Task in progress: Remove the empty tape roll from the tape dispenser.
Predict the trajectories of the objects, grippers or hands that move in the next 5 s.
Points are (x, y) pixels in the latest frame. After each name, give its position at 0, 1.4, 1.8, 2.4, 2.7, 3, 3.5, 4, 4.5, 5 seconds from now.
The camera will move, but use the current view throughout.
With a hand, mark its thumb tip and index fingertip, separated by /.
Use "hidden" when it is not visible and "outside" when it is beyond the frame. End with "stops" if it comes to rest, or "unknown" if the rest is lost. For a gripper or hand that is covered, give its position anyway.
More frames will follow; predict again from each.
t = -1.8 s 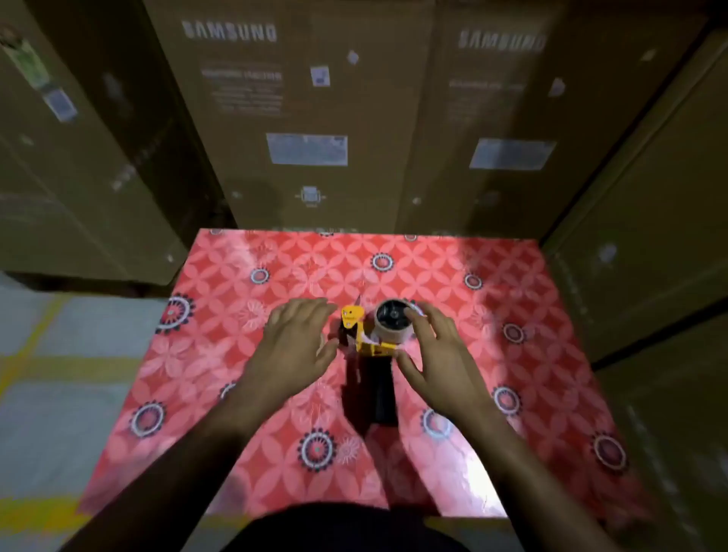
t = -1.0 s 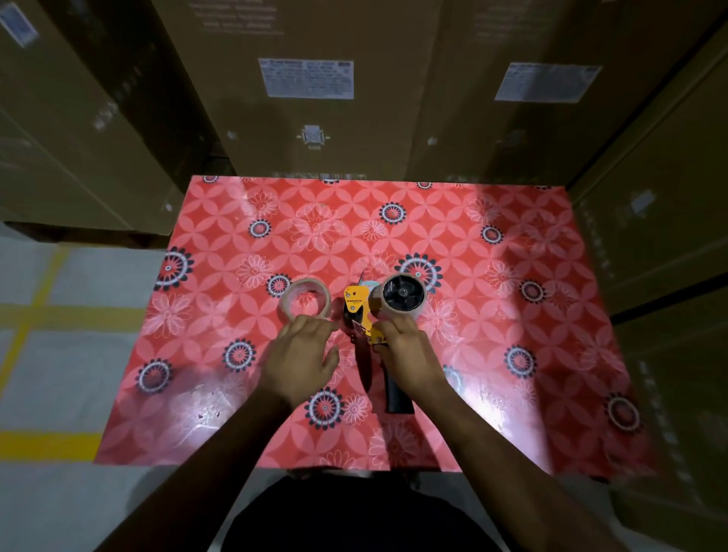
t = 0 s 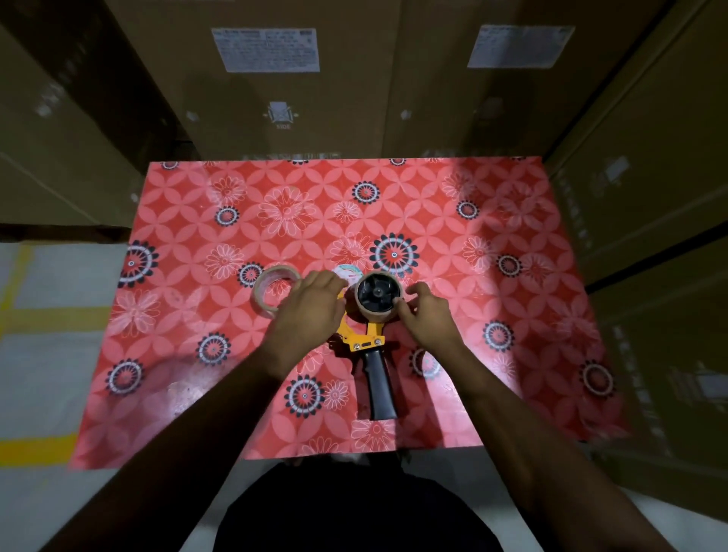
empty cardboard tape roll: (378, 295) (373, 294) (373, 288) (372, 286) stops
left hand: (342, 298)/(344, 281) (358, 244)/(363, 285) (351, 252)/(358, 277) (346, 244)/(358, 285) (339, 242)/(364, 285) (343, 240)/(362, 285) (340, 245)/(361, 286) (344, 246)/(364, 287) (342, 249)/(361, 291) (341, 244)/(365, 285)
right hand: (398, 298)/(408, 293) (357, 324)/(387, 282) (360, 309)/(387, 274) (354, 303)/(388, 271) (362, 304)/(382, 271) (353, 308)/(385, 269) (354, 307)/(385, 271) (358, 303)/(377, 267) (357, 304)/(372, 266) (356, 303)/(373, 259)

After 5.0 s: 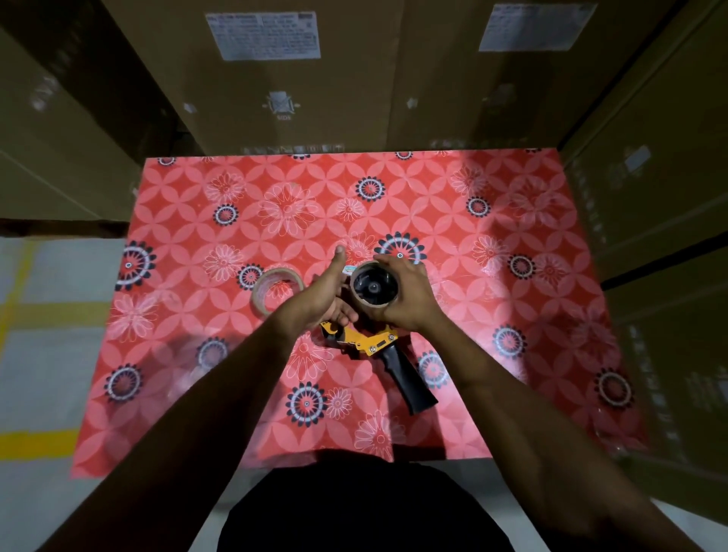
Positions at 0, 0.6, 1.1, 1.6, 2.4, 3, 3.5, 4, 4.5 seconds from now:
left hand: (343, 248)/(369, 290) (337, 248)/(365, 289) (334, 246)/(363, 285) (335, 246)/(364, 288) (336, 247)/(364, 283) (337, 245)/(356, 275) (337, 247)/(358, 278) (336, 248)/(363, 282) (339, 246)/(360, 284)
right hand: (359, 310)/(377, 261) (355, 314)/(381, 265) (351, 309)/(378, 260) (361, 302)/(381, 256) (361, 302)/(380, 256) (358, 307)/(384, 248) (357, 307)/(385, 246) (358, 305)/(389, 251) (359, 301)/(382, 252)

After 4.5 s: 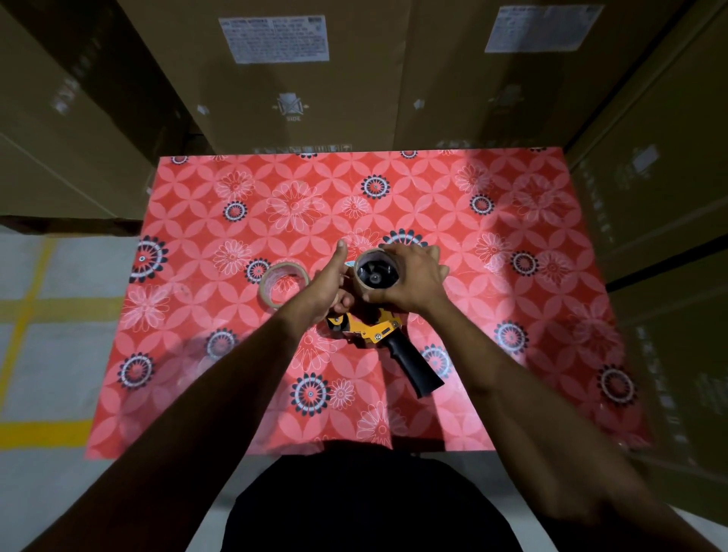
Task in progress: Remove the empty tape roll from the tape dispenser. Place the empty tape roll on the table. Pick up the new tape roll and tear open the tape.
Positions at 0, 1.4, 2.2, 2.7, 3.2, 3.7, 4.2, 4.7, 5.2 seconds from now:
yellow and black tape dispenser: (377, 329) (384, 318) (377, 321) (361, 324) stops
empty cardboard tape roll: (378, 272) (488, 257) stops
roll of clear tape: (284, 286) (284, 286) (284, 286) (284, 286) (283, 286) (292, 316) (294, 318) (302, 322) (305, 320)
left hand: (344, 239)/(364, 277) (374, 261)/(373, 269) (348, 312)/(340, 299) (324, 320)/(324, 294) (289, 306)/(291, 304) (286, 329)/(289, 316) (289, 324)/(283, 301) (291, 320)/(292, 300) (293, 316)/(295, 309)
right hand: (363, 294)/(386, 247) (464, 266)/(499, 237) (376, 328)/(390, 295) (371, 333)/(385, 305) (342, 311)/(339, 291) (302, 323)/(303, 297) (299, 325)/(294, 300) (306, 315)/(301, 297) (308, 311)/(304, 299)

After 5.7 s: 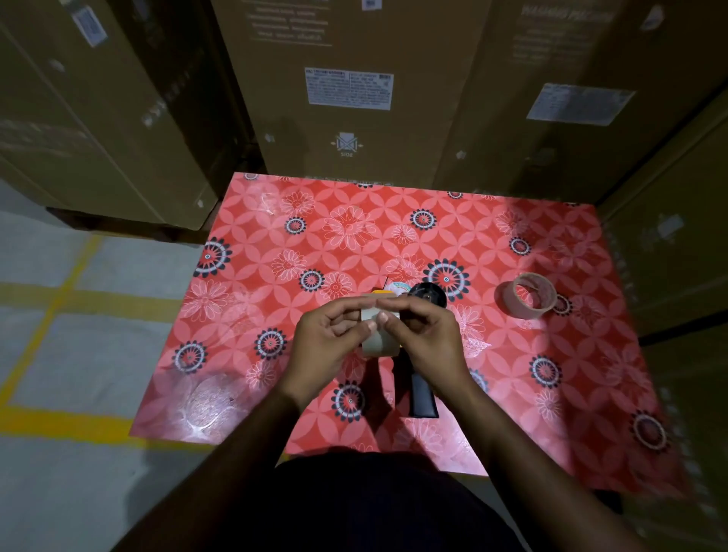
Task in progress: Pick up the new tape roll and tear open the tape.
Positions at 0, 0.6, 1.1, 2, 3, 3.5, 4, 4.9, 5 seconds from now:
left hand: (371, 323)/(374, 303) (372, 321)/(376, 309) (380, 337)/(378, 300) (373, 327)/(379, 316) (386, 338)/(382, 304) (389, 352)/(386, 302) (378, 343)/(375, 309) (372, 319)/(372, 319) (369, 317)/(371, 320)
right hand: (382, 317)/(378, 303) (392, 318)/(388, 300) (394, 319)/(392, 304) (386, 328)/(385, 309) (390, 322)/(388, 306) (395, 316)/(392, 309) (382, 345)/(389, 299) (382, 334)/(389, 335) (383, 335)/(393, 337)

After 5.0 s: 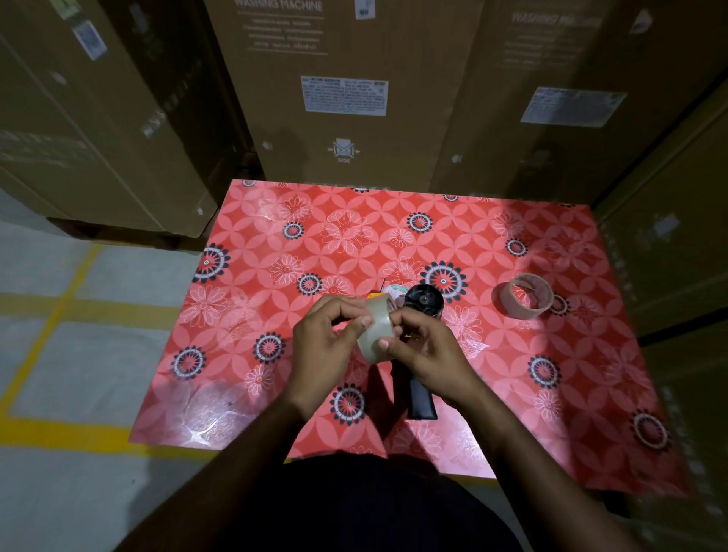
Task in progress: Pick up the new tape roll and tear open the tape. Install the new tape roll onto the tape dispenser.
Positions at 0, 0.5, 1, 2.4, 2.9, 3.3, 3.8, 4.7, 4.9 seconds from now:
roll of clear tape: (377, 329) (371, 347) (377, 342) (421, 290) stops
left hand: (365, 319)/(367, 322) (358, 304)/(358, 308) (340, 298)/(348, 305) (429, 329)/(407, 263) (428, 314)/(417, 268) (430, 315)/(415, 273) (433, 317)/(415, 274) (433, 307)/(417, 267) (429, 308)/(415, 259)
right hand: (379, 336)/(389, 339) (359, 336)/(366, 339) (377, 351)/(379, 352) (413, 315)/(430, 264) (414, 310)/(438, 270) (416, 313)/(440, 274) (419, 312)/(447, 283) (420, 319)/(438, 269) (422, 313)/(443, 270)

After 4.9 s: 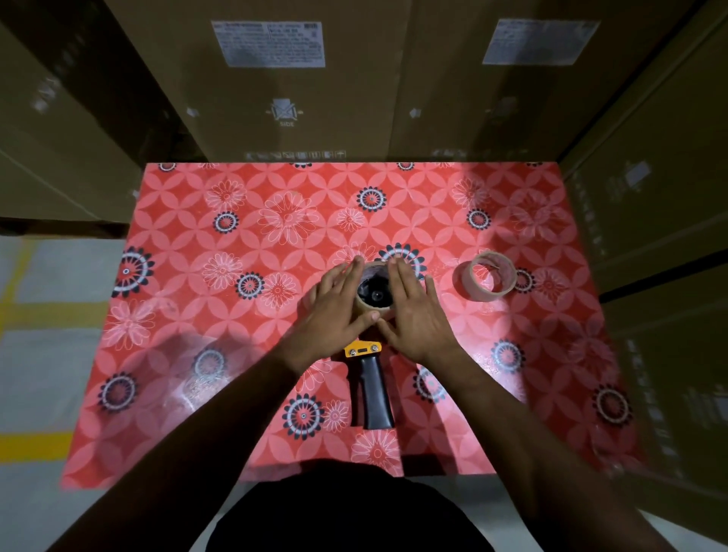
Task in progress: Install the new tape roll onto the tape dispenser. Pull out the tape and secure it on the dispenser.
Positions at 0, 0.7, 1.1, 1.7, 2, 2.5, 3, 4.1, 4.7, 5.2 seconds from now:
roll of clear tape: (375, 289) (373, 290) (371, 289) (376, 292) (373, 296) (377, 299) (375, 304) (376, 310) (376, 302) (376, 301)
left hand: (379, 309)/(360, 254) (375, 312)/(363, 260) (376, 316)/(365, 261) (357, 294)/(369, 269) (356, 299)/(361, 264) (365, 294)/(366, 259) (362, 297)/(363, 264) (330, 350)/(322, 340) (380, 323)/(359, 335) (364, 322)/(358, 325)
right hand: (373, 313)/(394, 261) (381, 321)/(392, 274) (374, 311)/(388, 265) (361, 317)/(380, 273) (358, 323)/(377, 274) (357, 333)/(379, 269) (360, 341)/(382, 261) (343, 393)/(373, 354) (354, 387)/(385, 375) (358, 379)/(383, 365)

